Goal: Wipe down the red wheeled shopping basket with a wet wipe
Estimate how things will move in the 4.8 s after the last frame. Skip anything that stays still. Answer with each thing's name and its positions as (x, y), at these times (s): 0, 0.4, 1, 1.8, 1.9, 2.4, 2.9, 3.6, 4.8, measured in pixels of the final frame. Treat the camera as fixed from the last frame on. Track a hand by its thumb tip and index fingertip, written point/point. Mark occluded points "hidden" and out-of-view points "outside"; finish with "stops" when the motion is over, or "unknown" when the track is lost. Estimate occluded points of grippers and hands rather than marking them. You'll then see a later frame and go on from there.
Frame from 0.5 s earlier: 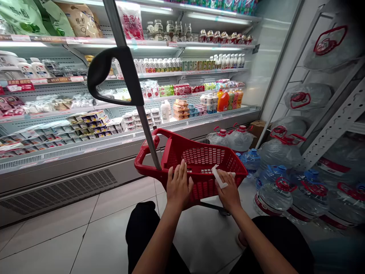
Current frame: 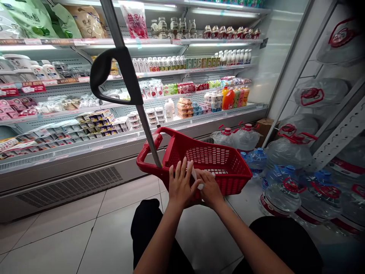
white wet wipe: (198, 179) (218, 176) (235, 178) (226, 178) (227, 179) (207, 178) (213, 186) (213, 194) (210, 195)
left hand: (199, 179)/(193, 162) (198, 177)/(194, 165) (201, 182)/(196, 165) (202, 182)/(202, 167) (201, 181)/(202, 168) (205, 177)/(203, 163) (201, 173)/(197, 160) (201, 175)/(197, 163) (191, 177)/(192, 166)
right hand: (198, 183)/(193, 170) (212, 179)/(208, 169) (230, 179)/(228, 171) (224, 181)/(218, 171) (226, 182)/(220, 172) (206, 183)/(200, 170) (214, 194)/(209, 178) (217, 210)/(210, 193) (215, 207)/(209, 192)

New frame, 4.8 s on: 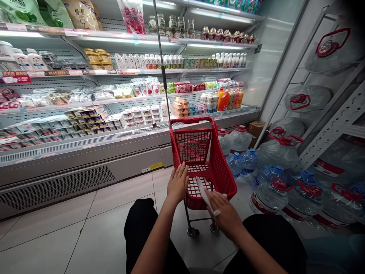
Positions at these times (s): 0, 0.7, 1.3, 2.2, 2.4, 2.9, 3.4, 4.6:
red wheeled shopping basket: (200, 164) (194, 165) (195, 171) (197, 165) (199, 164) (200, 166) (196, 164) (201, 164)
white wet wipe: (205, 195) (214, 199) (209, 178) (219, 164) (210, 170) (235, 155) (240, 148) (235, 153)
left hand: (187, 177)/(188, 166) (190, 187)/(189, 172) (170, 182)/(165, 168) (193, 174)/(187, 162) (203, 172)/(198, 161) (203, 175)/(198, 162) (200, 175)/(196, 163) (186, 182)/(185, 169)
right hand: (210, 207)/(204, 191) (215, 209)/(208, 193) (211, 190)/(205, 175) (217, 174)/(213, 161) (213, 180)/(205, 167) (233, 168)/(230, 153) (239, 162)/(235, 148) (236, 163)/(231, 150)

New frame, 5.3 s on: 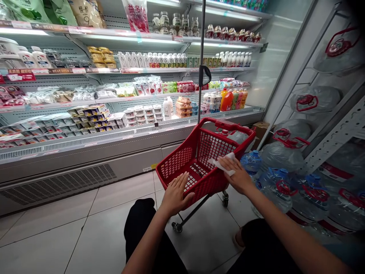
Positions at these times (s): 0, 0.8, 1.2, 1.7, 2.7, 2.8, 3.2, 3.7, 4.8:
red wheeled shopping basket: (201, 164) (203, 165) (206, 163) (207, 154) (206, 149) (206, 149) (205, 146) (205, 143) (200, 151)
white wet wipe: (224, 162) (222, 164) (229, 159) (223, 157) (224, 151) (225, 152) (228, 155) (210, 175) (228, 181)
left hand: (193, 193)/(190, 174) (199, 198)/(192, 175) (200, 201)/(200, 175) (220, 188)/(210, 166) (213, 179)/(207, 164) (216, 180)/(209, 162) (215, 181)/(214, 161) (211, 177)/(212, 157) (209, 171)/(207, 158)
right hand: (224, 171)/(217, 160) (222, 172)/(219, 160) (227, 165)/(224, 154) (223, 167)/(220, 156) (226, 161)/(223, 153) (228, 162)/(224, 153) (233, 167)/(227, 158) (212, 181)/(206, 167) (225, 195)/(224, 178)

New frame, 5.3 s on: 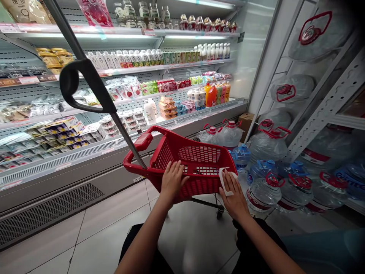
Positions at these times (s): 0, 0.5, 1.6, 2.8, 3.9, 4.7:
red wheeled shopping basket: (188, 165) (185, 165) (188, 165) (185, 163) (186, 162) (179, 162)
white wet wipe: (225, 180) (212, 171) (201, 178) (224, 171) (208, 176) (212, 180)
left hand: (190, 175)/(186, 164) (193, 176)/(191, 162) (192, 179)/(196, 162) (188, 179)/(190, 161) (188, 181)/(190, 163) (190, 185)/(189, 165)
right hand: (220, 188)/(221, 173) (212, 179)/(211, 165) (197, 187)/(195, 172) (220, 177)/(219, 163) (207, 182)/(202, 169) (211, 185)/(208, 172)

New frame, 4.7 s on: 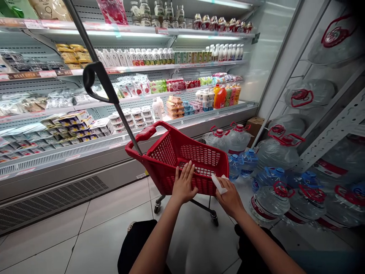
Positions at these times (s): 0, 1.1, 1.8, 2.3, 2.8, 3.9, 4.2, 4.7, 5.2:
red wheeled shopping basket: (185, 162) (200, 160) (206, 162) (205, 163) (205, 162) (200, 160) (197, 162) (192, 163) (191, 162)
white wet wipe: (218, 183) (217, 194) (230, 191) (218, 205) (212, 181) (199, 176) (224, 156) (216, 161) (203, 166)
left hand: (195, 186)/(195, 166) (207, 177)/(198, 165) (206, 178)/(197, 163) (194, 178)/(186, 164) (195, 182)/(189, 167) (199, 185)/(189, 168) (185, 182)/(177, 167) (196, 180)/(194, 165) (200, 182)/(195, 166)
right hand: (217, 189)/(215, 175) (216, 204)/(215, 187) (229, 205)/(225, 188) (222, 212)/(211, 194) (222, 198)/(211, 184) (205, 190)/(197, 175) (224, 169)/(217, 154) (219, 172)/(212, 157) (207, 179)/(200, 164)

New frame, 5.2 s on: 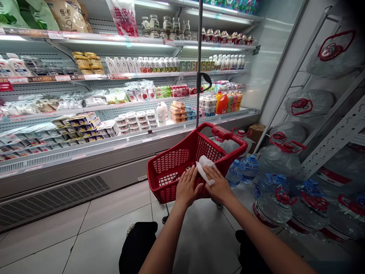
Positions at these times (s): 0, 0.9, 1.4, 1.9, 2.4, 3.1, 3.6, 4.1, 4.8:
red wheeled shopping basket: (194, 164) (197, 162) (198, 162) (199, 164) (197, 160) (199, 165) (200, 160) (199, 165) (209, 169)
white wet wipe: (205, 168) (200, 172) (195, 177) (214, 169) (208, 182) (219, 196) (218, 195) (230, 186) (211, 181)
left hand: (202, 184)/(198, 168) (184, 192)/(183, 177) (184, 188)/(183, 174) (187, 199)/(184, 179) (189, 190)/(186, 175) (197, 195)/(198, 175) (211, 191)/(210, 174) (193, 179)/(194, 165) (200, 181)/(196, 162)
right hand: (209, 181)/(203, 166) (207, 184)/(199, 172) (198, 189)/(191, 176) (215, 176)/(211, 164) (210, 192)/(204, 179) (223, 204)/(217, 188) (218, 204)/(217, 186) (224, 194)/(225, 178) (205, 186)/(205, 170)

